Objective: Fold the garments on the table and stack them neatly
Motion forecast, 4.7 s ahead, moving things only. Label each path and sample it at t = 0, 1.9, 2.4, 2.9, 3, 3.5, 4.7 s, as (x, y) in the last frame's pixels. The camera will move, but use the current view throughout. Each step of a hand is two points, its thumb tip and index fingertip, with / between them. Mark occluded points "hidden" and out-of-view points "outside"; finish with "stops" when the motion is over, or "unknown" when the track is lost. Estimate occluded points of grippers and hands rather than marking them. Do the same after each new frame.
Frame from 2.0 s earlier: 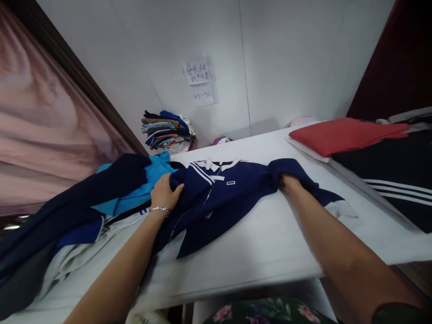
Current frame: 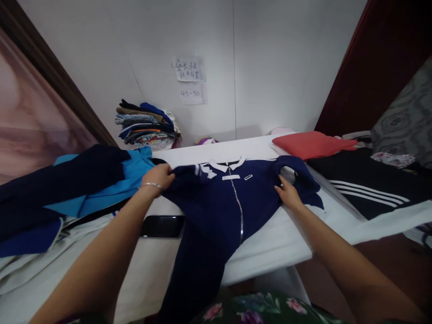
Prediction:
navy zip jacket with white trim: (226, 207) (214, 200) (217, 206) (232, 217) (232, 217) (235, 210) (231, 198)
right hand: (275, 186)/(277, 174) (272, 184)/(269, 179) (275, 189)/(275, 182) unknown

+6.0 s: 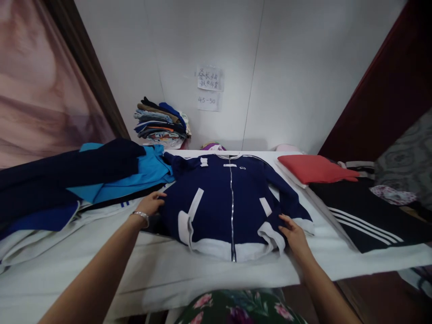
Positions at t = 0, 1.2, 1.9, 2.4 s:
left hand: (166, 204)/(169, 197) (199, 231)/(196, 229) (301, 234)/(301, 226) (308, 251)/(312, 245)
right hand: (279, 224)/(278, 215) (302, 217)/(305, 208) (341, 137)/(344, 130) (337, 120)/(339, 112)

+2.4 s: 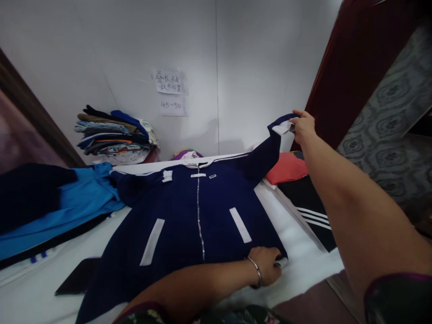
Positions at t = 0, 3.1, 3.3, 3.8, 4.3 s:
navy zip jacket with white trim: (194, 221) (176, 229) (176, 229) (185, 233) (185, 232)
left hand: (280, 267)/(284, 257) (159, 169)/(155, 165) (170, 177)/(165, 177) (204, 192)/(201, 198) (184, 186)/(184, 187)
right hand: (291, 120)/(293, 111) (209, 258)/(215, 245) (215, 253)/(214, 252) (205, 251)/(204, 256) (205, 221)/(204, 210)

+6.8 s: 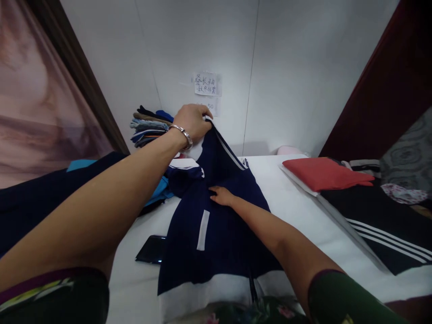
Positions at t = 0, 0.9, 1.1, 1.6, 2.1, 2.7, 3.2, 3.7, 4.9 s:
left hand: (208, 125)/(212, 120) (289, 256)/(288, 249) (295, 262)/(291, 252) (292, 263)/(281, 241) (291, 262)/(282, 242) (300, 306)/(292, 267) (300, 310)/(293, 270) (251, 239)/(251, 231) (166, 167)/(167, 166)
right hand: (212, 196)/(208, 187) (255, 193)/(252, 188) (256, 195)/(253, 186) (256, 196)/(255, 189) (261, 208)/(259, 196) (283, 247)/(276, 233) (265, 249)/(258, 238) (267, 255)/(262, 241) (267, 268)/(259, 247)

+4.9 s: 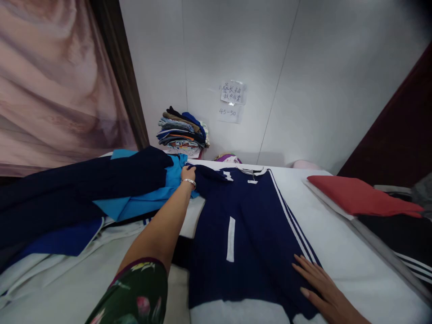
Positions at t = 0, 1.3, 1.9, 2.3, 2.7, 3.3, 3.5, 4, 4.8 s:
navy zip jacket with white trim: (246, 234) (246, 229) (257, 237) (267, 236) (277, 231) (273, 233) (273, 235) (269, 234) (258, 222)
left hand: (194, 166)/(194, 164) (210, 197)/(208, 186) (212, 233)/(209, 228) (247, 224)/(246, 222) (279, 235)/(275, 235) (253, 196)/(251, 193) (261, 206)/(255, 199) (251, 190)/(244, 187) (237, 189)/(236, 194)
right hand: (302, 293)/(291, 266) (241, 150)/(242, 150) (273, 121)/(275, 123) (293, 115)/(293, 121) (309, 120)/(313, 124) (344, 152)/(353, 152) (348, 175)/(354, 176) (337, 203)/(344, 205) (270, 176)/(268, 177)

